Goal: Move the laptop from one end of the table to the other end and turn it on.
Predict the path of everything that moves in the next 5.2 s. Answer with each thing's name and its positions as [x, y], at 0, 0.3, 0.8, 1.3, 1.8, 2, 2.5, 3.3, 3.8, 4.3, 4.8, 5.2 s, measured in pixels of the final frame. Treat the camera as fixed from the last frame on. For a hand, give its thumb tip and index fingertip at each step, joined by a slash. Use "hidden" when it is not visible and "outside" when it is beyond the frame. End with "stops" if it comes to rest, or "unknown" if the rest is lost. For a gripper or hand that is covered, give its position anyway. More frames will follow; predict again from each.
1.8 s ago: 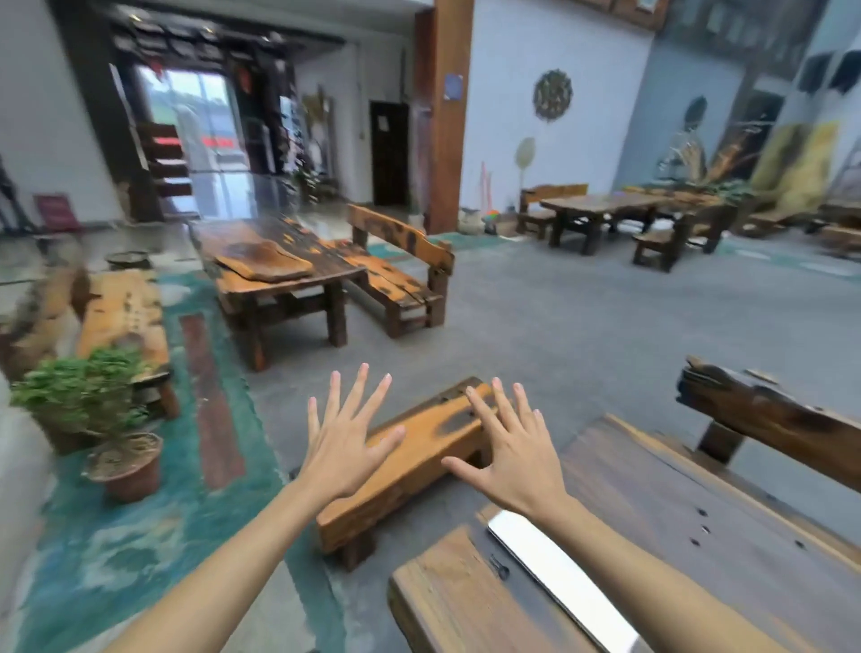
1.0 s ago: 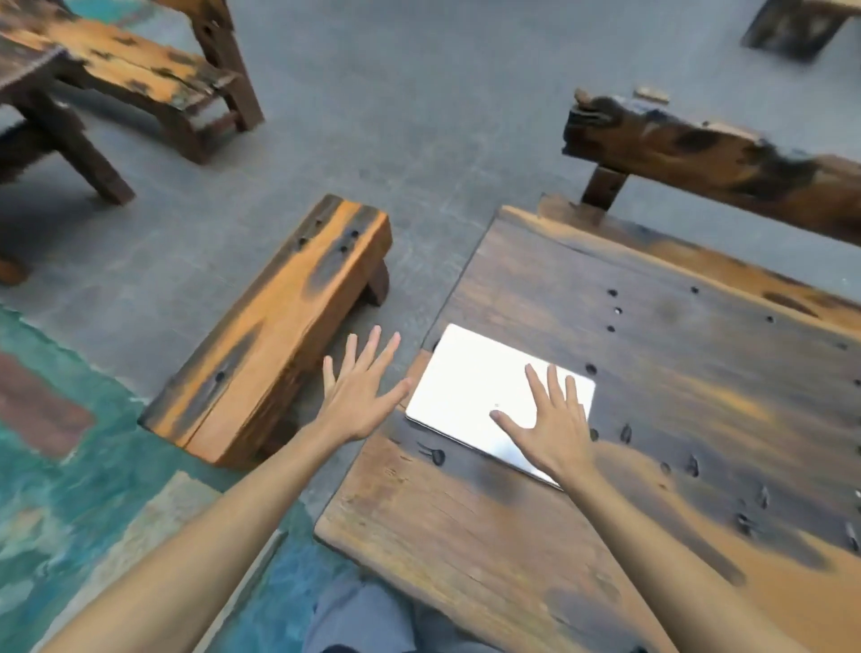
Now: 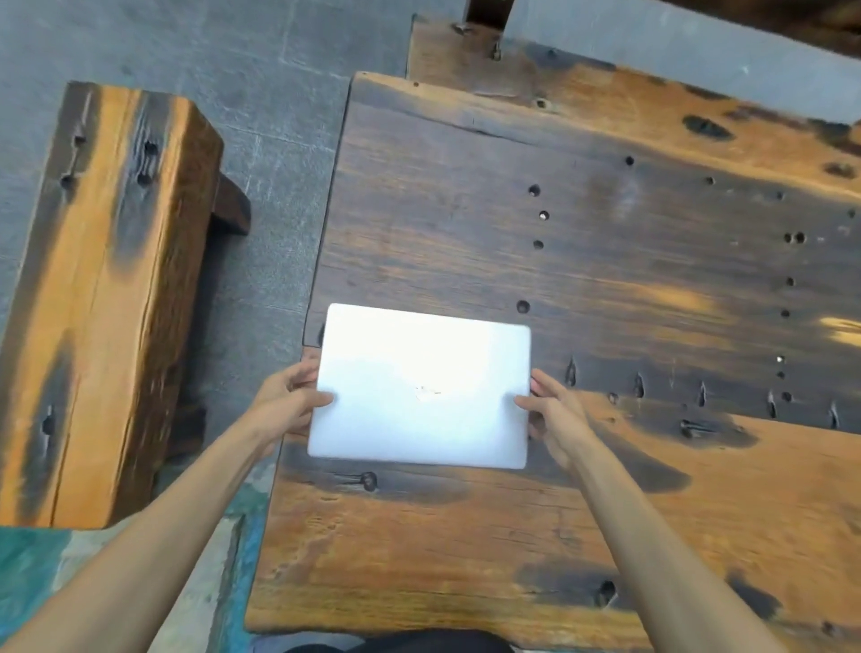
silver HP laptop: [421, 388] [420, 402] [428, 438] [509, 523] outside outside outside outside outside outside outside outside
left hand: [329, 402]/[332, 368] [320, 425]/[323, 384] [321, 453]/[324, 405] [412, 488]/[427, 436] [607, 604]/[627, 567] outside/[707, 608] outside outside outside [850, 482]/[833, 448] [858, 491]/[840, 457] [857, 494]/[844, 462]
right hand: [513, 404]/[528, 373] [516, 428]/[520, 386] [531, 476]/[546, 430] [602, 620]/[636, 580] outside outside outside outside outside outside outside outside

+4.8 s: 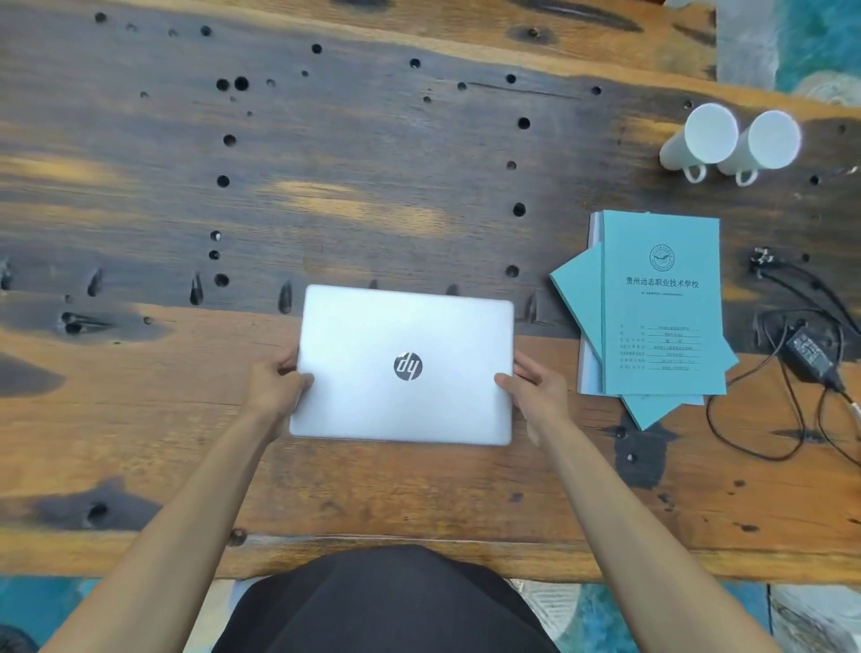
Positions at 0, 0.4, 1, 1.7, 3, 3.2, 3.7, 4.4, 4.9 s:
silver HP laptop: [405, 365] [402, 366] [404, 366] [409, 356] [409, 358] [410, 357] [410, 357] [404, 343] [406, 326]
left hand: [304, 382]/[308, 346] [300, 385]/[311, 352] [299, 385]/[301, 359] [297, 449]/[278, 404] [325, 493]/[311, 428] [351, 486]/[339, 435] [353, 487]/[339, 438] [361, 464]/[372, 416] [376, 475]/[374, 420]
right hand: [497, 381]/[511, 354] [496, 386]/[508, 373] [493, 388]/[507, 374] [406, 446]/[419, 386] [401, 451]/[376, 417] [423, 452]/[358, 445] [407, 441]/[362, 436] [427, 302]/[368, 295] [404, 282]/[366, 228]

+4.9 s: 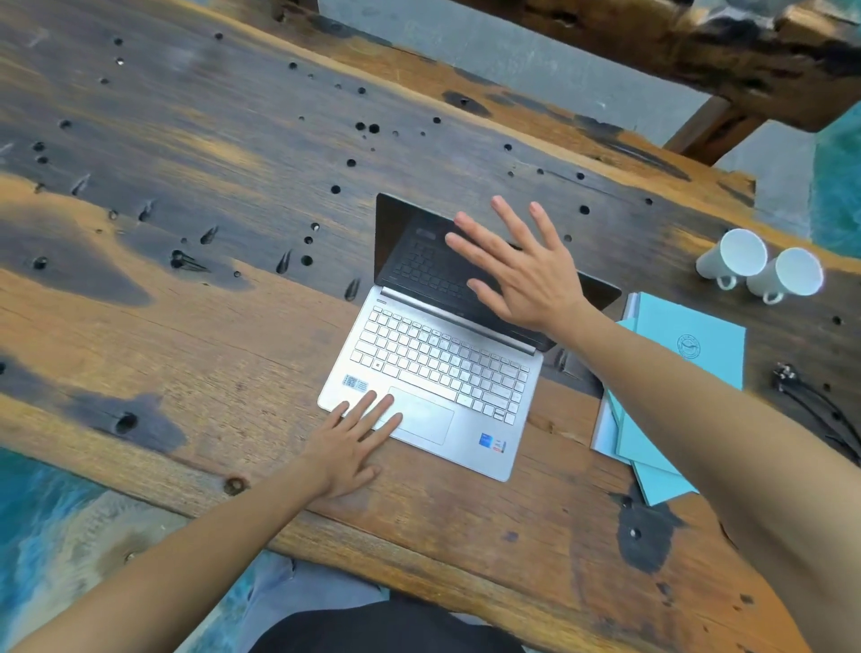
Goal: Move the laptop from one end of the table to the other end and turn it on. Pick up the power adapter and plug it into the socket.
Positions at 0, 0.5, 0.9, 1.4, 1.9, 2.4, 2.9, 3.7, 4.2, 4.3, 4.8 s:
black power adapter with cables: [831, 428] [831, 428] [831, 428] [831, 428] [831, 428] [831, 428] [831, 428] [831, 428] [831, 428] [831, 428] outside
left hand: [385, 462]/[399, 409] [387, 469]/[397, 411] [388, 474]/[396, 411] [387, 476]/[398, 411] [392, 448]/[397, 394] [436, 473]/[441, 400] [499, 572]/[523, 491] [793, 621]/[786, 546] [834, 514]/[845, 467] [829, 495]/[845, 454] [829, 490]/[828, 438]
right hand: [471, 278]/[457, 225] [479, 251]/[469, 199] [481, 248]/[471, 197] [483, 250]/[470, 202] [489, 309]/[480, 255] [505, 478]/[535, 418] [577, 615]/[631, 563] outside outside outside [845, 431]/[843, 407]

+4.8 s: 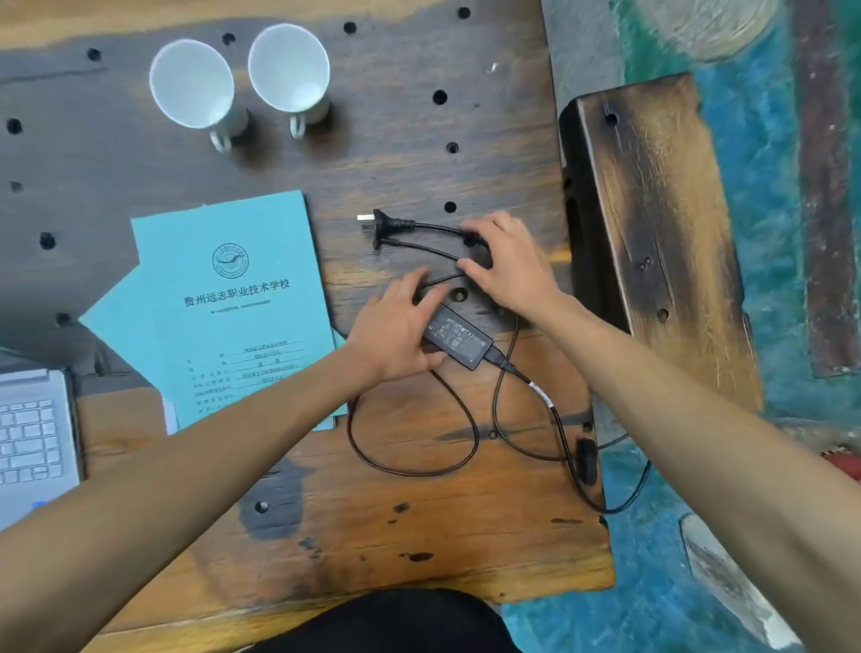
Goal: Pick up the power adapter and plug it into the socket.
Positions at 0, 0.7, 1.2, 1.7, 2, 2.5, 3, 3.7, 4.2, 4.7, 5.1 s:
black power adapter with cables: [457, 337] [451, 359] [375, 461] [159, 589] [63, 627] [78, 601] [110, 585] [58, 626] [76, 624] [71, 628] [83, 603]
left hand: [445, 354]/[446, 283] [444, 383]/[439, 335] [364, 511]/[359, 451] outside/[131, 601] outside/[37, 626] [62, 646]/[60, 593] [105, 615]/[101, 550] outside/[7, 570] [25, 547]/[56, 523] [25, 546]/[24, 531] [21, 504]/[27, 494]
right hand: [462, 263]/[465, 227] [515, 251]/[509, 242] [495, 293]/[489, 275] [288, 412]/[273, 408] [143, 460]/[142, 454] [111, 485]/[95, 493] [105, 505]/[101, 503] [45, 562]/[57, 523] [40, 624]/[25, 612] outside/[39, 491] [42, 437]/[17, 439]

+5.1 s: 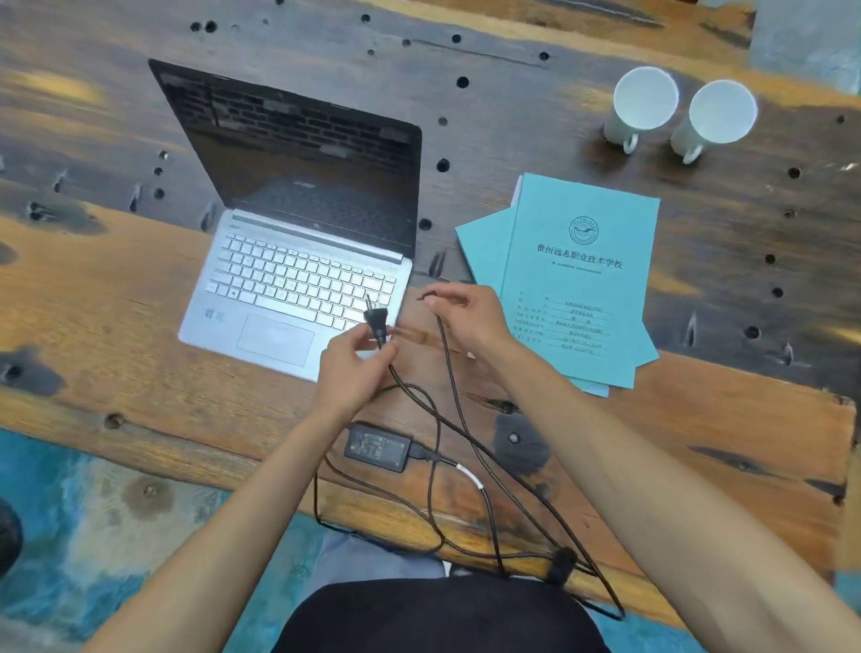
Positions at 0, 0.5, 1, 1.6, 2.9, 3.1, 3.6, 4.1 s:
black power adapter with cables: [378, 447] [378, 444] [380, 436] [380, 430] [376, 451] [389, 451] [392, 489] outside
left hand: [394, 343]/[392, 338] [403, 323]/[388, 332] [407, 326]/[386, 348] [405, 325]/[382, 345] [449, 394]/[452, 340] [407, 450]/[410, 409] [387, 496]/[400, 454] outside/[416, 641]
right hand: [428, 300]/[421, 293] [421, 285]/[426, 280] [423, 286]/[423, 280] [446, 271]/[437, 266] [466, 336]/[471, 319] [600, 371]/[585, 371] outside/[759, 640] outside

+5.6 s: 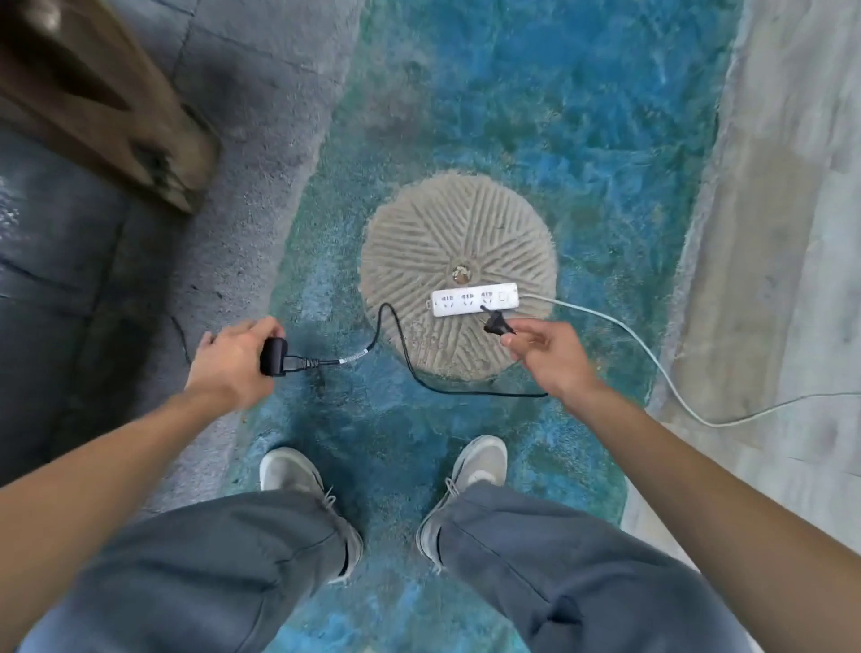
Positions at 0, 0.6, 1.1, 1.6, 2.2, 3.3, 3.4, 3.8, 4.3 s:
black power adapter with cables: [269, 357] [307, 339] [319, 354] [326, 352] stops
left hand: [264, 378]/[278, 349] [308, 339]/[319, 320] [321, 341]/[332, 327] [321, 348]/[340, 325] [324, 375]/[350, 340] [340, 373]/[358, 333] [342, 373]/[360, 333] [363, 381]/[377, 320] [542, 573]/[456, 288]
right hand: [503, 338]/[506, 322] [471, 299]/[468, 298] [462, 300]/[467, 307] [452, 299]/[461, 308] [452, 317]/[446, 282] [440, 308]/[435, 275] [439, 312]/[436, 277] [489, 318]/[499, 279] [658, 438]/[693, 248]

